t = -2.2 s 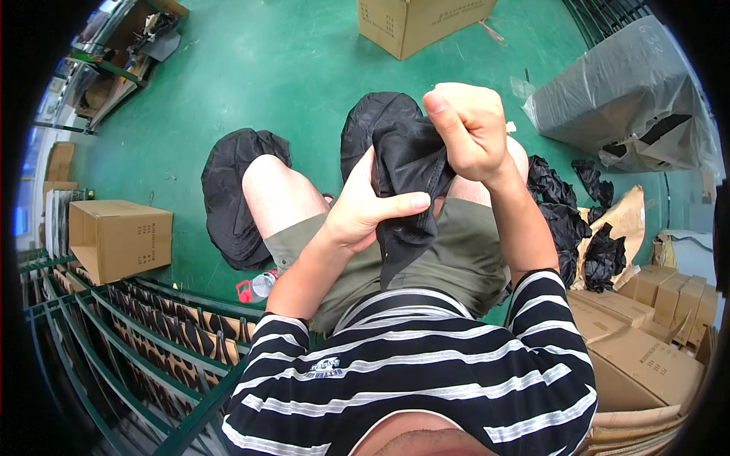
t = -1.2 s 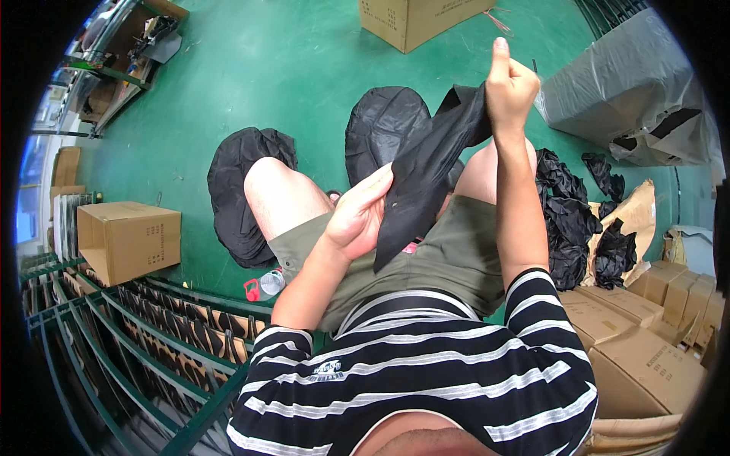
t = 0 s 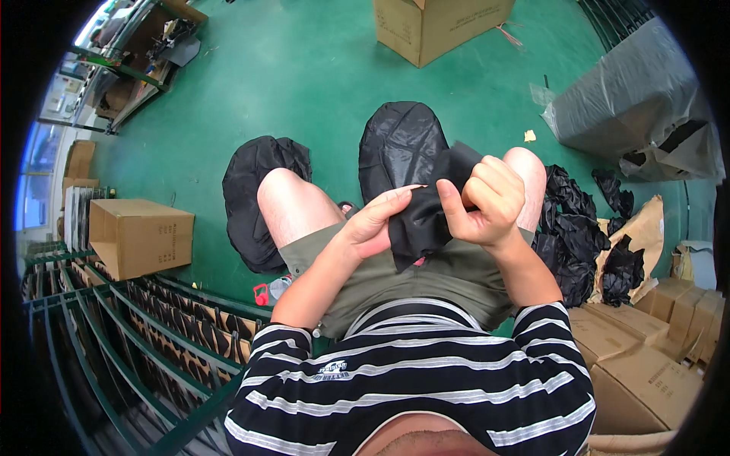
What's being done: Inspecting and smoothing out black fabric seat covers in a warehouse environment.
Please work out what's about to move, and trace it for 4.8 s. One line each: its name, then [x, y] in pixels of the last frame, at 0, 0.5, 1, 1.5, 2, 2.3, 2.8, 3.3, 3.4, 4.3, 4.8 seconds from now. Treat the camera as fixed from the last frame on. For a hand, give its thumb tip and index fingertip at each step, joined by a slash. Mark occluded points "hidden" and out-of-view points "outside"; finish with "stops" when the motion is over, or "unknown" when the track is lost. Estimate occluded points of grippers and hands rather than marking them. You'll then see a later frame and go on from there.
black fabric seat cover: [427, 214] [433, 277] [410, 275] [410, 264] [401, 221] [400, 181] [403, 171] [407, 174] [406, 169] [402, 165] [398, 166]
left hand: [411, 192]/[433, 189] [409, 282]/[391, 268] [356, 280]/[399, 257] [336, 277]/[345, 283] [345, 200]/[348, 203] [358, 139]/[365, 140] [370, 116]/[373, 119] [355, 142]/[354, 149] [353, 155]/[349, 159] [356, 175]/[358, 183] [357, 183]/[356, 192]
right hand: [442, 181]/[478, 205] [464, 210]/[425, 226] [438, 251]/[415, 247] [476, 291]/[493, 281] [448, 199]/[448, 207] [434, 137]/[434, 141] [429, 114]/[429, 117] [450, 132]/[453, 141] [449, 142]/[453, 154] [445, 182]/[446, 194] [439, 194]/[443, 205]

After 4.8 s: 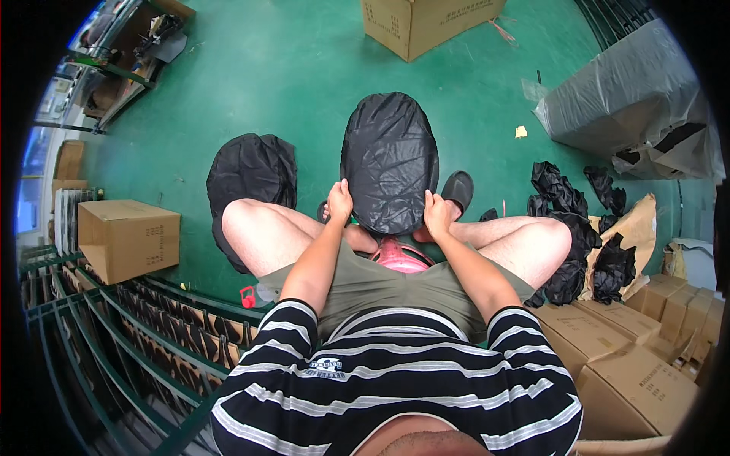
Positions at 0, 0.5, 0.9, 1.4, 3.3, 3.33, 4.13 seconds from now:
left hand: [346, 180]/[346, 189] [340, 141]/[347, 153] [352, 154]/[354, 163] [363, 117]/[352, 110] [361, 170]/[338, 160] [361, 169]/[337, 158] [378, 158]/[374, 155]
right hand: [430, 192]/[434, 204] [431, 192]/[438, 196] [444, 197]/[446, 205] [435, 198]/[437, 207] [395, 159]/[407, 135] [392, 164]/[401, 139] [379, 204]/[390, 178]

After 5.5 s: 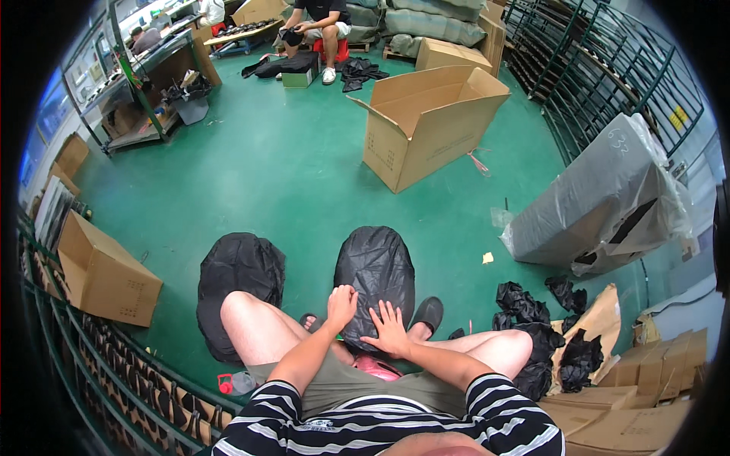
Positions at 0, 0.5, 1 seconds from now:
left hand: [356, 294]/[352, 294] [368, 301]/[361, 279] [365, 301]/[336, 279]
right hand: [363, 339]/[373, 309] [365, 341]/[370, 326] [376, 346]/[389, 339]

